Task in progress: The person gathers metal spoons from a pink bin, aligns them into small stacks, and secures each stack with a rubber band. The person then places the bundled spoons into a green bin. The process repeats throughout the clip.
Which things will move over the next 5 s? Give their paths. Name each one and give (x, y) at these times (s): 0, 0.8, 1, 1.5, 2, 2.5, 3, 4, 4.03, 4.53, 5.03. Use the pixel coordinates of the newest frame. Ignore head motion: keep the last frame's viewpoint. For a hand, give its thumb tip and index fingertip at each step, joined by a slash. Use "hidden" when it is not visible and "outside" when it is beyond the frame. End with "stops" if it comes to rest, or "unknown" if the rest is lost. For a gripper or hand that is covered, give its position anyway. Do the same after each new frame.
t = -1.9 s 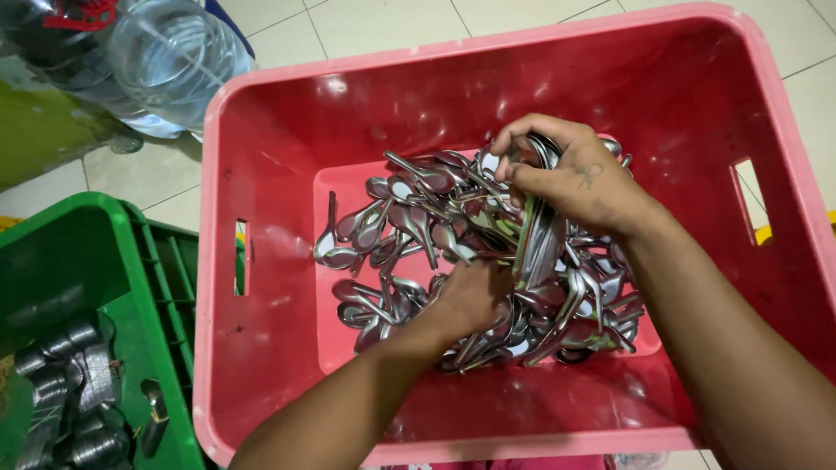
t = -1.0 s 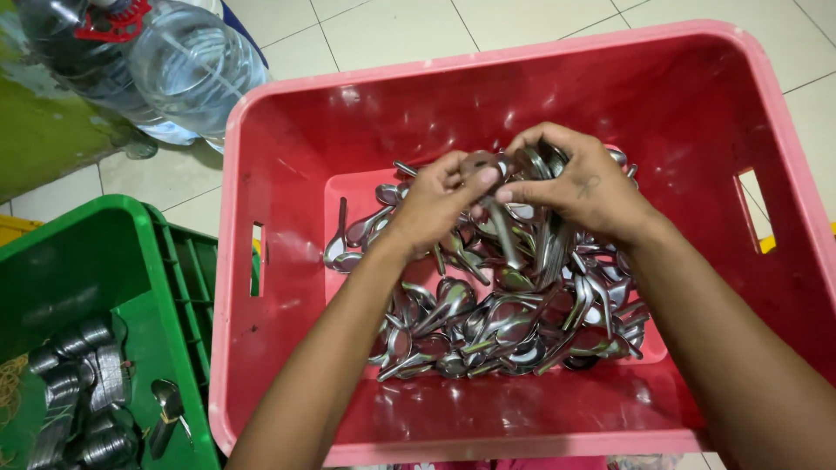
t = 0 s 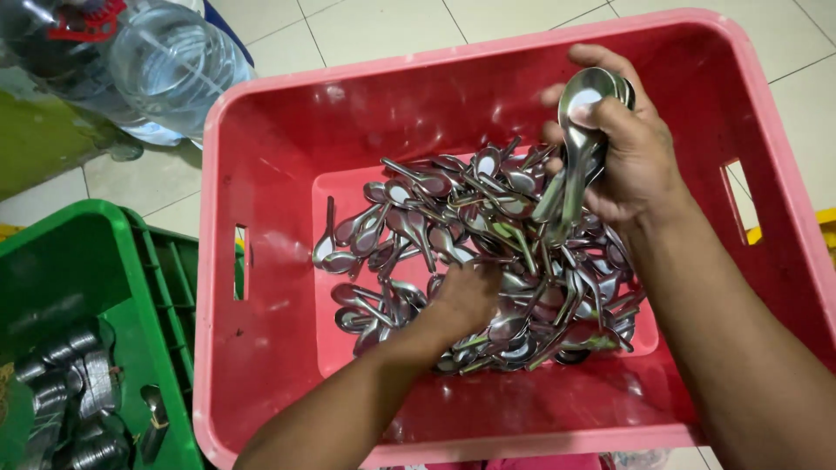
stack of metal soup spoons: (584, 137) (523, 194) (555, 158) (518, 202) (537, 177) (513, 220) (445, 315) (499, 274) (493, 272) (491, 325) (391, 416)
left hand: (495, 304)/(489, 280) (505, 197)/(491, 176) (460, 172)/(477, 153) (482, 161)/(477, 162) (465, 248)/(460, 249) (533, 276)/(516, 269) (474, 337)/(471, 362) (492, 308)/(472, 313) (492, 307)/(470, 317) (452, 311)/(489, 336) (364, 401)/(325, 463)
right hand: (583, 112)/(580, 51) (486, 162)/(496, 136) (542, 114)/(553, 93) (483, 171)/(495, 132) (521, 152)/(524, 108) (484, 173)/(494, 134) (428, 279)/(414, 221) (528, 239)/(495, 201) (512, 239)/(487, 199) (482, 282)/(500, 266) (448, 405)/(391, 368)

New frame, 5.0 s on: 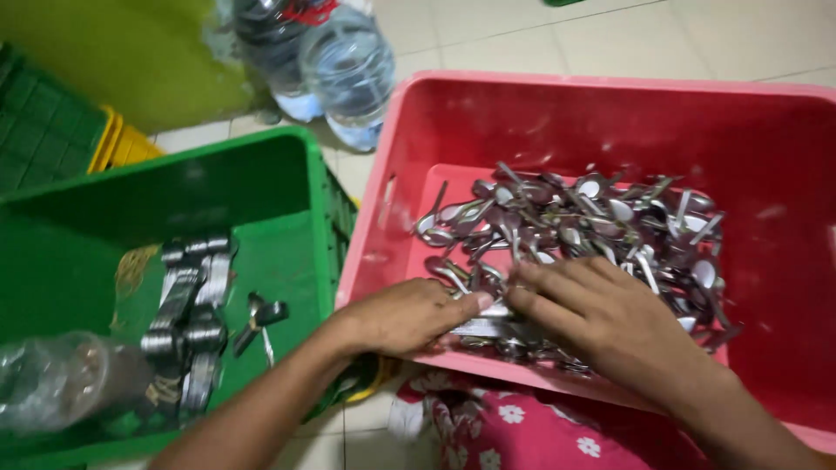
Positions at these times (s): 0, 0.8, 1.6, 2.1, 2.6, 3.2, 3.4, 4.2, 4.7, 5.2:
stack of metal soup spoons: (494, 320) (622, 267) hidden hidden (599, 349) (638, 250) (732, 229) (467, 243) (457, 242) (537, 247)
yellow rubber band: hidden hidden hidden hidden (111, 267) (561, 195) (602, 226) hidden hidden (666, 201)
left hand: (478, 299)/(422, 346) (150, 287)/(148, 289) (83, 310)/(82, 314) (88, 308)/(82, 316) (97, 257)/(100, 275) (548, 218)/(581, 212) (624, 252)/(635, 244) (466, 215)/(476, 251) (467, 227)/(471, 250) (564, 251)/(562, 272)
right hand: (543, 326)/(509, 279) (622, 283)/(617, 283) unknown

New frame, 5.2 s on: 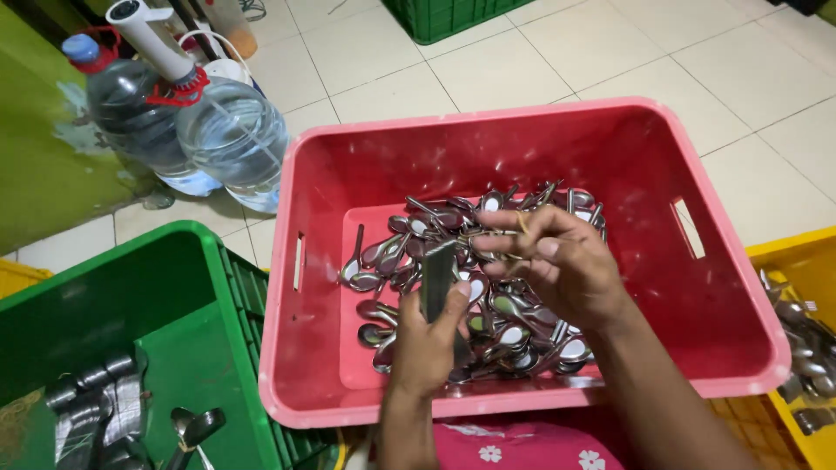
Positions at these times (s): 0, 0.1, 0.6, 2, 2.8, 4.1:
stack of metal soup spoons: (440, 290) (456, 289) hidden (415, 257) (413, 266) (459, 301)
yellow rubber band: (522, 235) (522, 245) hidden (488, 323) (429, 292) (497, 310)
left hand: (463, 289)/(468, 307) (483, 298)/(483, 318) (548, 366)/(550, 360) (443, 290)/(443, 291) (435, 305)/(436, 300) (490, 349)/(484, 328)
right hand: (533, 251)/(518, 244) (547, 263)/(512, 247) (511, 312)/(544, 315) (661, 414)/(669, 413) (534, 352)/(528, 380) (557, 341)/(553, 295)

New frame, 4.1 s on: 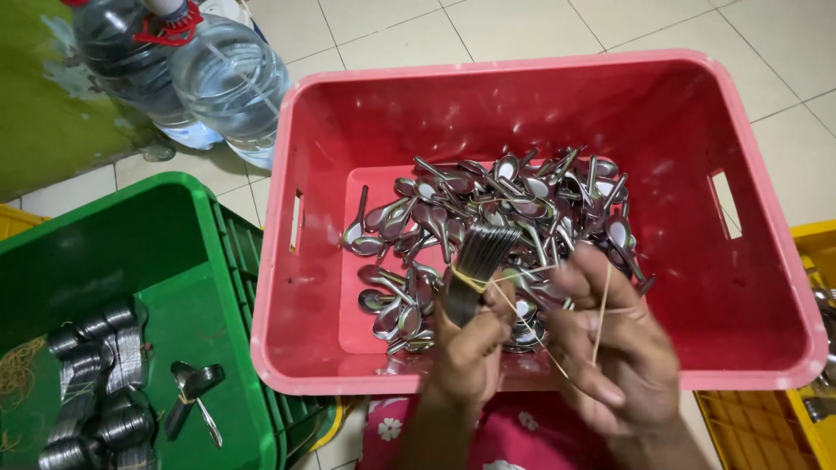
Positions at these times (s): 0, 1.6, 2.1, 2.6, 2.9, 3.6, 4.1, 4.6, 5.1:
stack of metal soup spoons: (473, 272) (168, 273) (258, 273) (267, 286) (267, 286) hidden hidden hidden hidden
small banded bundle of spoons: (191, 396) (191, 396) (183, 389) (176, 383) (185, 368) (207, 283) hidden hidden hidden
left hand: (504, 326)/(499, 303) (177, 275)/(166, 277) (253, 284)/(238, 266) (192, 398)/(192, 371) (212, 373)/(201, 373) (204, 283)/(195, 283) (369, 233)/(364, 202) (459, 222)/(445, 208) (448, 215)/(433, 221)

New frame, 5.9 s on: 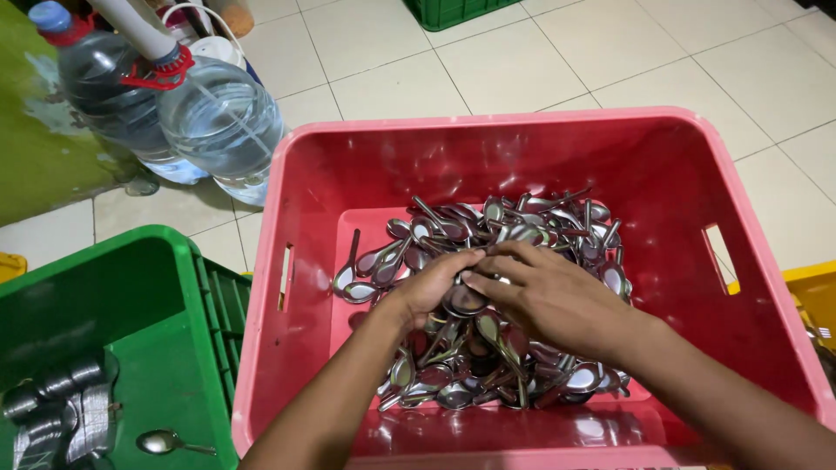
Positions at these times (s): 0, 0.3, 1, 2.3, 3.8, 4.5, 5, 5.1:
handful of metal soup spoons: (464, 290) (467, 278) (462, 240) (431, 216) (454, 212) (492, 248) (463, 224) (467, 225)
small stack of metal soup spoons: hidden hidden (605, 212) (584, 221) (606, 221) (555, 237) (532, 250) (528, 251)
left hand: (478, 246)/(488, 258) (473, 257)/(483, 263) (460, 247)/(472, 233) (441, 217)/(434, 207) (463, 232)/(465, 217) (484, 252)/(496, 231) (483, 244)/(468, 212) (483, 243)/(466, 215)
right hand: (503, 308)/(472, 284) (484, 304)/(480, 285) (566, 209)/(573, 180) (585, 196)/(581, 180) (652, 155)/(600, 155) (557, 206)/(538, 190) (494, 261)/(507, 246) (486, 257)/(495, 252)

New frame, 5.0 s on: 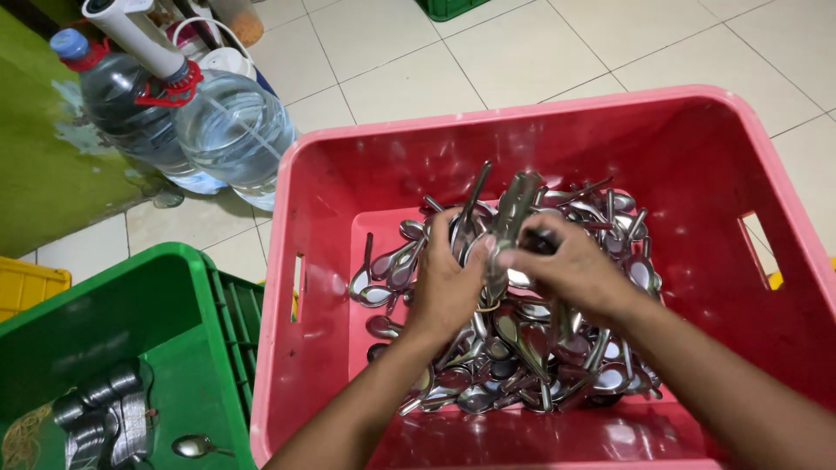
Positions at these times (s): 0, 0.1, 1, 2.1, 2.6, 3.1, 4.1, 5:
handful of metal soup spoons: (468, 225) (471, 226) (462, 212) (467, 233) (485, 258) (481, 253) (499, 276) (472, 241)
small stack of metal soup spoons: (542, 248) (536, 249) (583, 232) (539, 291) (537, 270) (526, 283) (526, 333) (569, 254)
left hand: (488, 245)/(472, 212) (489, 243)/(471, 215) (470, 226)/(451, 197) (456, 230)/(472, 219) (498, 285)/(491, 252) (505, 260)/(502, 246) (514, 272)/(517, 253) (498, 250)/(484, 236)
right hand: (502, 262)/(516, 244) (492, 259)/(502, 252) (580, 213)/(580, 159) (519, 276)/(487, 256) (524, 281)/(534, 261) (500, 298)/(500, 293) (497, 315)/(495, 301) (541, 212)/(549, 202)

